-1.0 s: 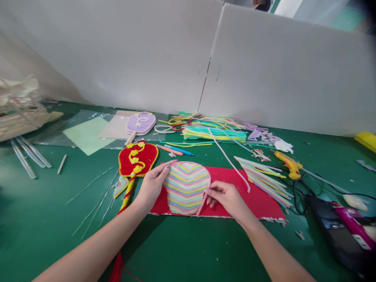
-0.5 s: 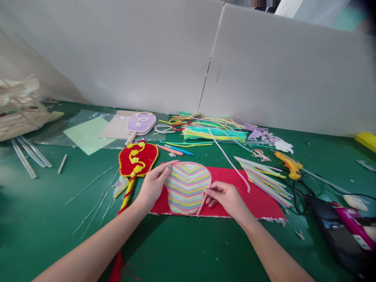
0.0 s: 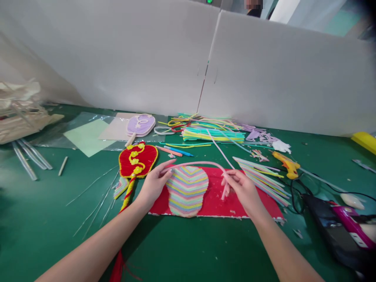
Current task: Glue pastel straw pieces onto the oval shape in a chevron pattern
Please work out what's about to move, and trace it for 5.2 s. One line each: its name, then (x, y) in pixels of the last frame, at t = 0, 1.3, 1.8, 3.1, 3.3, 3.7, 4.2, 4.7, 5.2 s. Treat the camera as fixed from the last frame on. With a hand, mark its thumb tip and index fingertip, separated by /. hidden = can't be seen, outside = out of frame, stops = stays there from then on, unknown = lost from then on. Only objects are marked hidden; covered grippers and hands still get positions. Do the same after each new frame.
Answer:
pink pipe cleaner: (207, 163) (240, 152) (252, 156) (244, 155) (246, 155) (244, 157) (225, 126) (221, 123) (216, 125)
long lilac pipe cleaner: (227, 159) (231, 155) (155, 150) (125, 169) stops
left hand: (175, 169)/(175, 160) (237, 153)/(240, 157) (159, 154)/(165, 158) (165, 165)/(166, 155) (169, 169)/(169, 161) (172, 171)/(172, 166) (165, 170)/(171, 167) (176, 174)/(174, 174) (177, 175)/(175, 173)
right hand: (225, 174)/(225, 178) (240, 173)/(236, 177) (256, 172)/(241, 174) (255, 169)/(240, 174) (256, 168)/(241, 174) (251, 166)/(240, 166) (237, 133)/(232, 135) (232, 134)/(231, 132) (229, 136)/(227, 137)

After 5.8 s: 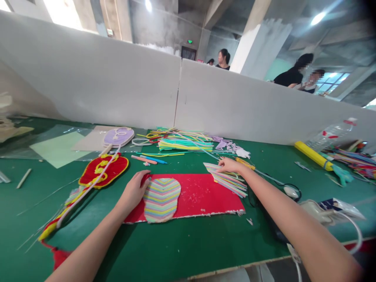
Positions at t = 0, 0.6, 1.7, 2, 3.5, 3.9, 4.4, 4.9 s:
bunch of pastel straw pieces: (228, 179) (217, 171) (157, 212) (158, 207) (178, 168) (166, 180) (158, 180) (159, 181)
left hand: (149, 179)/(151, 173) (145, 177)/(150, 173) (157, 181)/(161, 188) (155, 179)/(157, 190) (178, 176)/(180, 177) (163, 197)/(162, 189) (146, 175)/(140, 166) (147, 176)/(148, 170)
right hand: (216, 172)/(219, 169) (221, 160)/(222, 157) (179, 190)/(177, 185) (179, 185)/(177, 184) (199, 164)/(198, 158) (180, 173)/(179, 170) (175, 173)/(174, 172) (181, 176)/(178, 174)

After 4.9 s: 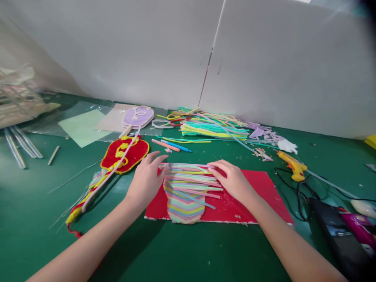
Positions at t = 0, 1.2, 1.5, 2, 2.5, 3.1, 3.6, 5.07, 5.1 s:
bunch of pastel straw pieces: (191, 181) (190, 180) (188, 181) (188, 181) (190, 181) (190, 186) (190, 188) stops
left hand: (170, 166)/(171, 157) (168, 166)/(171, 162) (164, 166)/(162, 167) (165, 167)/(166, 165) (170, 168)/(171, 166) (171, 172)/(173, 171) (172, 171)/(176, 172) stops
right hand: (211, 169)/(206, 166) (211, 177)/(210, 171) (207, 174)/(207, 171) (207, 179)/(204, 167) (210, 175)/(208, 175) (208, 183)/(207, 182) (209, 185)/(206, 184) (212, 178)/(207, 173) (212, 178)/(206, 172)

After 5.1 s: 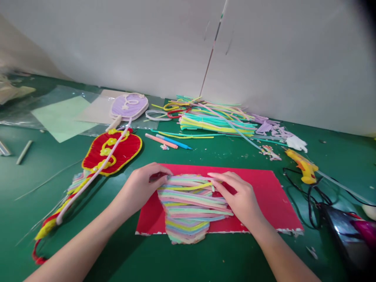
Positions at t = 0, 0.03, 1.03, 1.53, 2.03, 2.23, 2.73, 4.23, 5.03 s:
bunch of pastel straw pieces: (191, 197) (191, 197) (187, 196) (191, 196) (194, 197) (195, 197) (194, 197) (199, 198) (203, 198)
left hand: (168, 176)/(172, 177) (168, 176)/(172, 177) (169, 172)/(172, 173) (190, 204)/(192, 179) (188, 201)/(194, 177) (187, 198)/(195, 178) (185, 196)/(194, 180) (188, 205)/(199, 185) (200, 211)/(208, 187)
right hand: (215, 183)/(209, 177) (215, 182)/(208, 176) (202, 200)/(196, 174) (201, 199)/(195, 175) (212, 187)/(205, 176) (212, 187)/(205, 176) (212, 187)/(203, 176) (218, 182)/(216, 181) (218, 181)/(216, 180)

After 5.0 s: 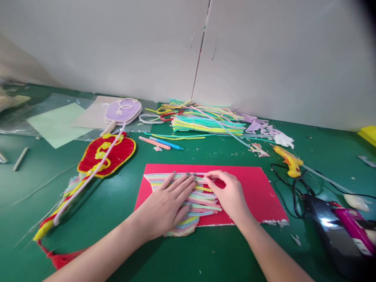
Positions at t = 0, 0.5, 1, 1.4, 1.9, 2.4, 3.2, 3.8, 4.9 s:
bunch of pastel straw pieces: (194, 195) (194, 195) (192, 196) (192, 197) (192, 196) (192, 196) (192, 197) (188, 196) (181, 194)
left hand: (190, 207)/(198, 185) (190, 208)/(200, 186) (191, 208)/(198, 186) (191, 208)/(198, 186) (190, 208)/(197, 187) (190, 208)/(197, 187) (189, 207)/(198, 187) (177, 192)/(186, 173) (172, 184)/(180, 173)
right hand: (207, 178)/(206, 178) (209, 176)/(208, 176) (201, 178)/(199, 176) (202, 177)/(199, 175) (201, 180)/(197, 172) (202, 180)/(201, 172) (205, 178)/(205, 172) (210, 176)/(207, 172) (196, 192)/(189, 172)

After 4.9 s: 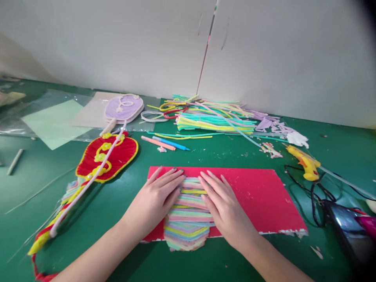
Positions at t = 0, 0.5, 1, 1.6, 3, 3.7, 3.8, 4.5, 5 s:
left hand: (179, 190)/(187, 177) (180, 193)/(189, 185) (174, 184)/(180, 179) (172, 182)/(182, 175) (181, 180)/(188, 176) (186, 201)/(197, 182) (185, 201)/(197, 182) (185, 205)/(200, 187) (183, 203)/(200, 192)
right hand: (206, 199)/(198, 177) (206, 199)/(196, 180) (207, 200)/(195, 191) (208, 198)/(195, 186) (210, 199)/(200, 190) (210, 201)/(208, 200) stops

